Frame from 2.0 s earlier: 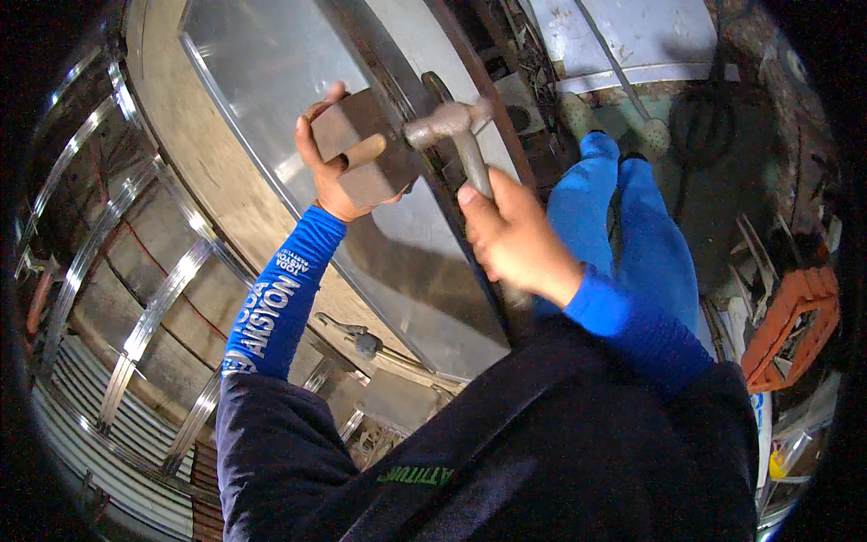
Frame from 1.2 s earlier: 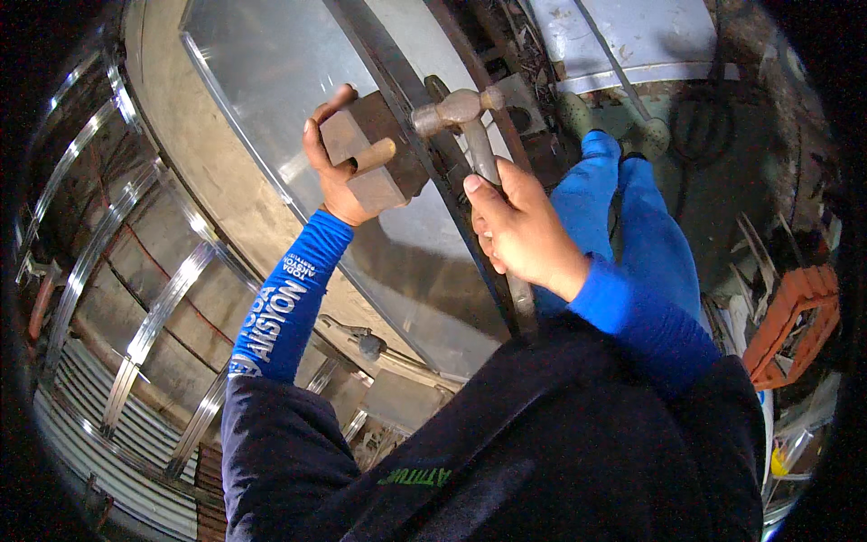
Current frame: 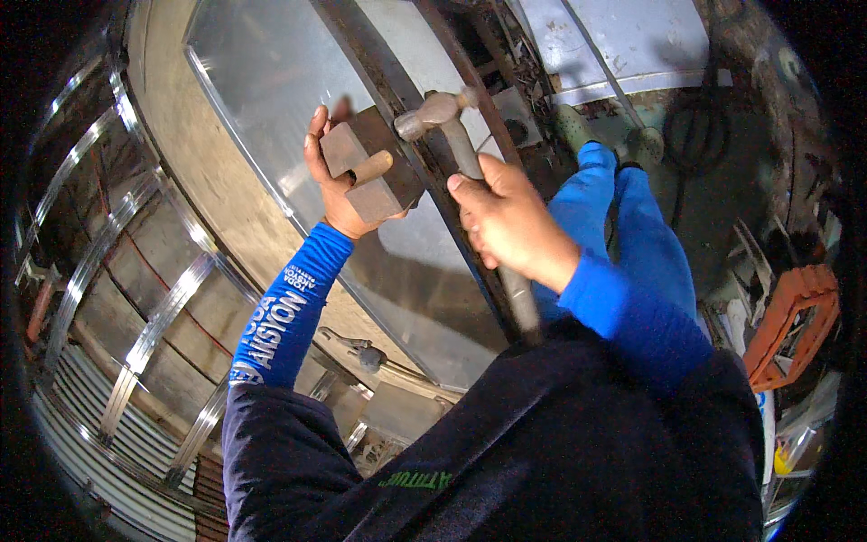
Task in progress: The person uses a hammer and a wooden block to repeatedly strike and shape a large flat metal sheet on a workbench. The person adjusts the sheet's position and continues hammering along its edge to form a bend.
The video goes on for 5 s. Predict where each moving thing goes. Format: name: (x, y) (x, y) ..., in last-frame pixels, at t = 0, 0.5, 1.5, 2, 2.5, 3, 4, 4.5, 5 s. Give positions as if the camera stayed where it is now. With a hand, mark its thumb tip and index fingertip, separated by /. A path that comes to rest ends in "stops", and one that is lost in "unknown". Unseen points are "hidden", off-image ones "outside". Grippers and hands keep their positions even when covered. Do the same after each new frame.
ball-peen hammer: (467, 164) (511, 136) (474, 142) (460, 144) (459, 143) (473, 168) (575, 152) (460, 161) (502, 141)
grooved brown block: (373, 165) (371, 169) (372, 166) (357, 152) (328, 96) (329, 105) (342, 129) (338, 136) (355, 134)
left hand: (426, 207)/(308, 129) (423, 209)/(301, 139) (426, 208)/(301, 138) (412, 191)/(292, 123) (379, 132)/(269, 79) (387, 138)/(261, 83) (395, 162)/(276, 112) (398, 164)/(277, 111) (409, 169)/(284, 112)
right hand: (451, 179)/(459, 192) (490, 151)/(500, 170) (447, 156)/(459, 166) (423, 210)/(463, 170) (431, 194)/(458, 165) (435, 215)/(469, 190) (597, 123)/(563, 132) (449, 167)/(449, 203) (499, 139)/(485, 175)

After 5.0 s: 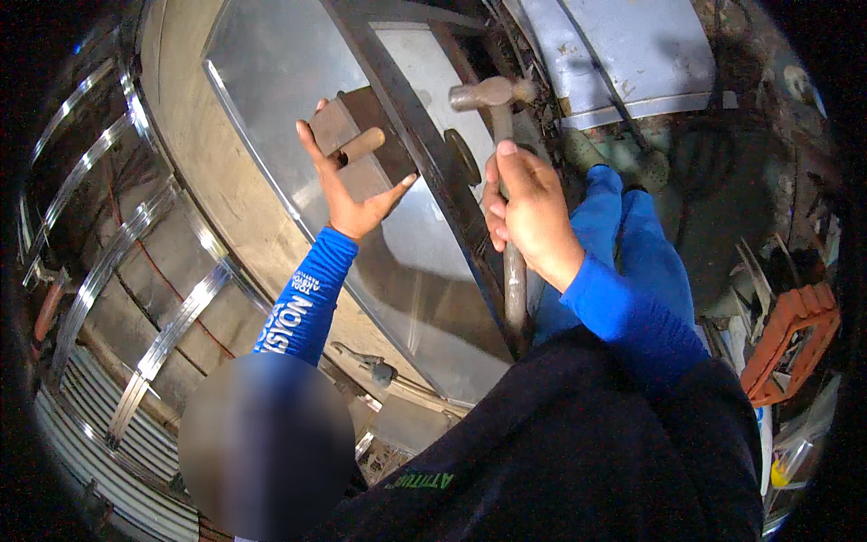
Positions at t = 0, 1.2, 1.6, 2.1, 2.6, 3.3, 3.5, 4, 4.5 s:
ball-peen hammer: (504, 146) (548, 128) (559, 127) (461, 153) (485, 124) (445, 124) (540, 98) (435, 118) (461, 96)
left hand: (416, 178)/(293, 123) (406, 174)/(293, 128) (406, 170)/(294, 125) (409, 169)/(296, 123) (406, 171)/(297, 128) (407, 166)/(297, 124) (409, 166)/(297, 123) (407, 168)/(298, 124) (405, 160)/(294, 121)
right hand: (501, 144)/(488, 180) (551, 105)/(527, 135) (569, 99)/(548, 126) (451, 153)/(455, 190) (477, 109)/(474, 152) (437, 112)/(447, 157) (554, 61)/(527, 93) (416, 113)/(422, 148) (442, 77)/(447, 120)

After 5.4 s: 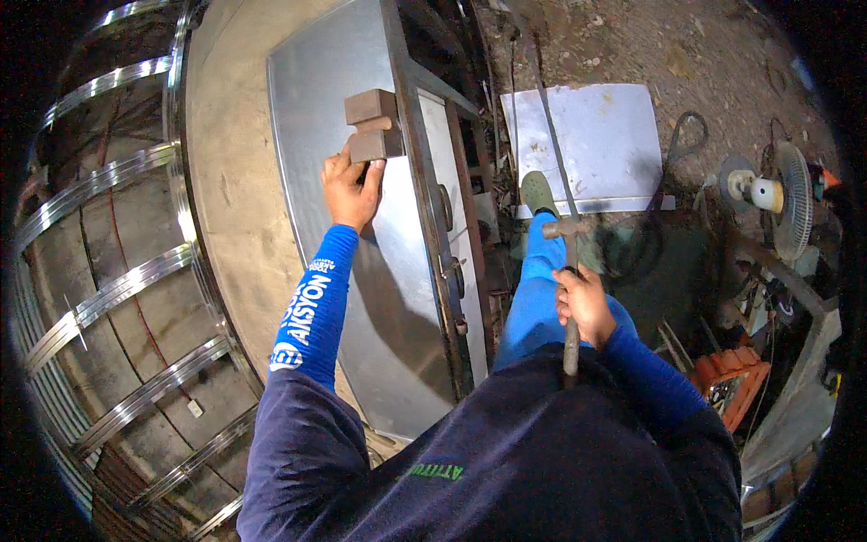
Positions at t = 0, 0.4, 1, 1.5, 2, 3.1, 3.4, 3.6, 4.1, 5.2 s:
ball-peen hammer: (573, 271) (563, 243) (580, 173) (500, 188) (503, 176) (533, 177) (496, 172) (502, 181) (451, 163) (443, 149)
left hand: (379, 164)/(369, 154) (388, 165)/(349, 141) (385, 168)/(355, 96) (385, 169)/(346, 90) stops
right hand: (555, 273)/(561, 280) (545, 233)/(552, 246) (577, 150)/(568, 166) (495, 181)/(487, 199) (507, 169)/(490, 186) (538, 158)/(523, 169) (495, 166)/(487, 189) (494, 178)/(483, 194) (447, 164)/(448, 189) (433, 153)/(438, 176)

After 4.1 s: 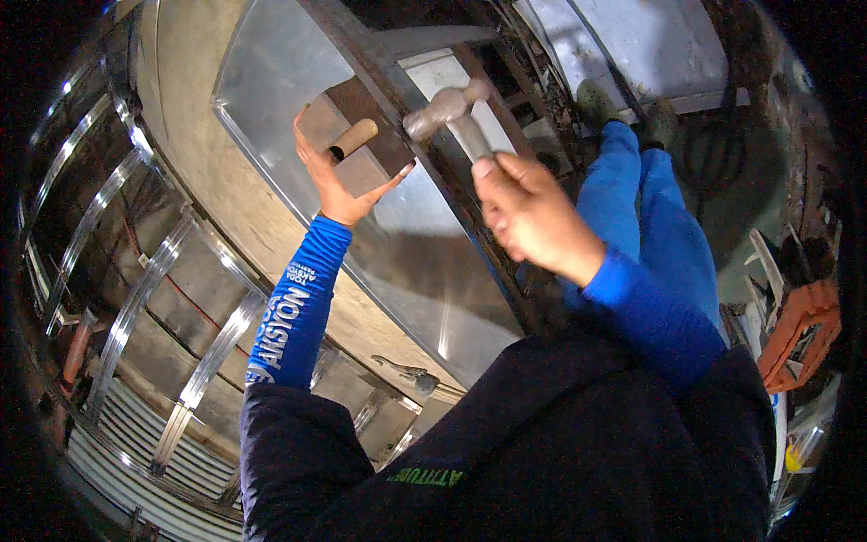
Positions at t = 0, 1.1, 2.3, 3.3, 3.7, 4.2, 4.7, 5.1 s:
ball-peen hammer: (481, 160) (462, 143) (476, 126) (556, 119) (607, 95) (554, 95) (559, 120) (518, 122)
grooved brown block: (355, 137) (353, 141) (358, 141) (325, 97) (334, 98) (337, 108) stops
left hand: (407, 169)/(311, 107) (406, 170)/(309, 110) (409, 170)/(316, 109) (370, 141)/(329, 112) (377, 138)/(262, 84) (392, 141)/(271, 86) stops
right hand: (476, 165)/(489, 197) (451, 156)/(469, 184) (457, 121)/(478, 153) (540, 116)/(548, 152) (591, 75)/(578, 88) (537, 88)/(532, 115) (520, 116)/(523, 137) (511, 115)/(513, 143)

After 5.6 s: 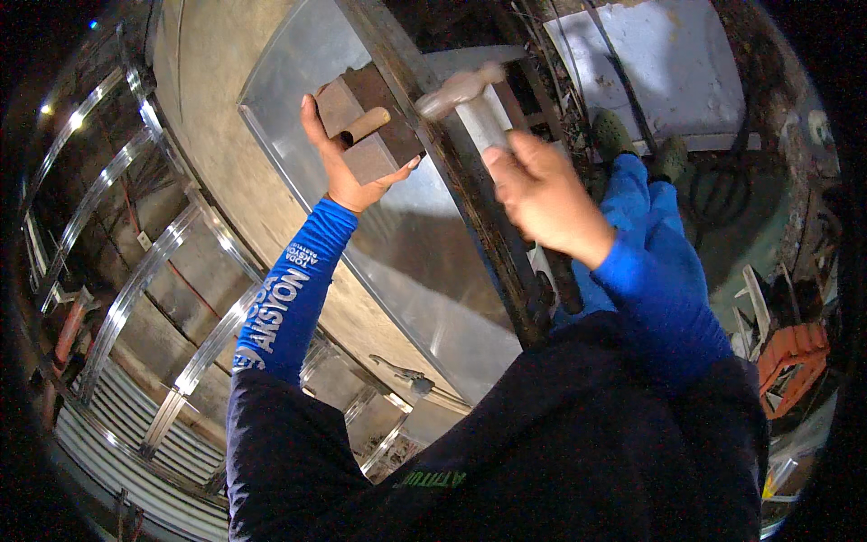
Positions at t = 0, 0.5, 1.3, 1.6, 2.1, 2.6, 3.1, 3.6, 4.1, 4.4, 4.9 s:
ball-peen hammer: (492, 146) (585, 134) (591, 132) (562, 112) (552, 123) (488, 146) (536, 134) (630, 173) (607, 136) (661, 109) (488, 144)
grooved brown block: (368, 123) (383, 123) (381, 121) (375, 124) (376, 120) (372, 124) (370, 126) (358, 80) (360, 80) (358, 84) (360, 97)
left hand: (420, 160)/(303, 97) (434, 165)/(314, 91) (430, 163)/(311, 94) (428, 162)/(305, 97) (426, 161)/(304, 95) (422, 161)/(305, 97) (422, 162)/(299, 99) (404, 132)/(328, 97) (392, 136)/(332, 90) (388, 135)/(281, 83) (344, 97)/(336, 42)
right hand: (493, 155)/(504, 175) (569, 115)/(572, 148) (553, 119)/(551, 145) (538, 108)/(542, 136) (530, 108)/(531, 126) (490, 146)/(498, 159) (520, 146)/(526, 164) (609, 171)/(620, 190) (603, 122)/(593, 156) (658, 82)/(642, 105) (511, 137)/(504, 165)

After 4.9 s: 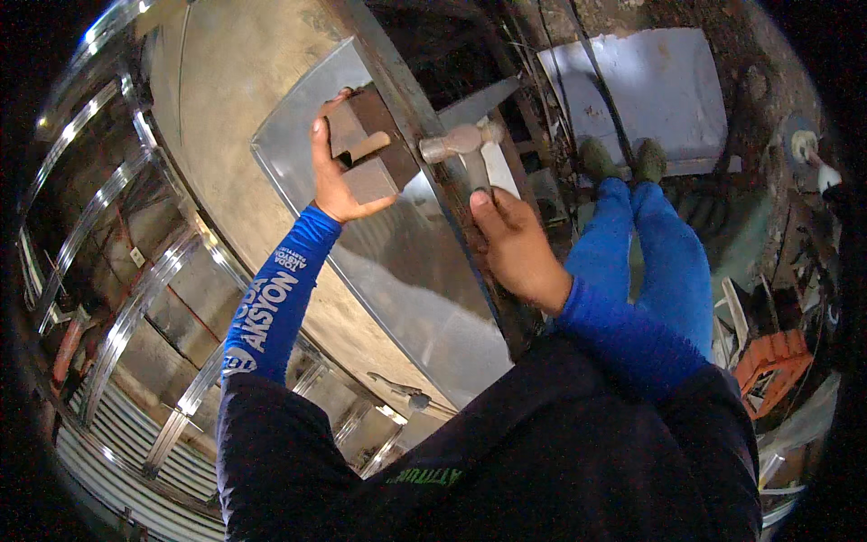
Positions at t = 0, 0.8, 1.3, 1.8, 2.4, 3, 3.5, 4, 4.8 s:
ball-peen hammer: (481, 187) (483, 167) (543, 146) (573, 138) (484, 131) (515, 130) (459, 117) (512, 92) (574, 167)
grooved brown block: (370, 144) (368, 136) (364, 138) (375, 132) (371, 132) (374, 131) (367, 136) (354, 118) (335, 93)
left hand: (357, 146)/(345, 88) (402, 177)/(334, 94) (407, 178)/(334, 96) (413, 173)/(336, 89) (412, 170)/(334, 105) stops
right hand: (501, 181)/(494, 204) (480, 171)/(487, 202) (525, 140)/(526, 167) (554, 106)/(549, 135) (476, 131)/(492, 162) (505, 106)/(508, 138) (450, 116)/(466, 142) (490, 68)/(497, 98) (555, 158)/(568, 178)

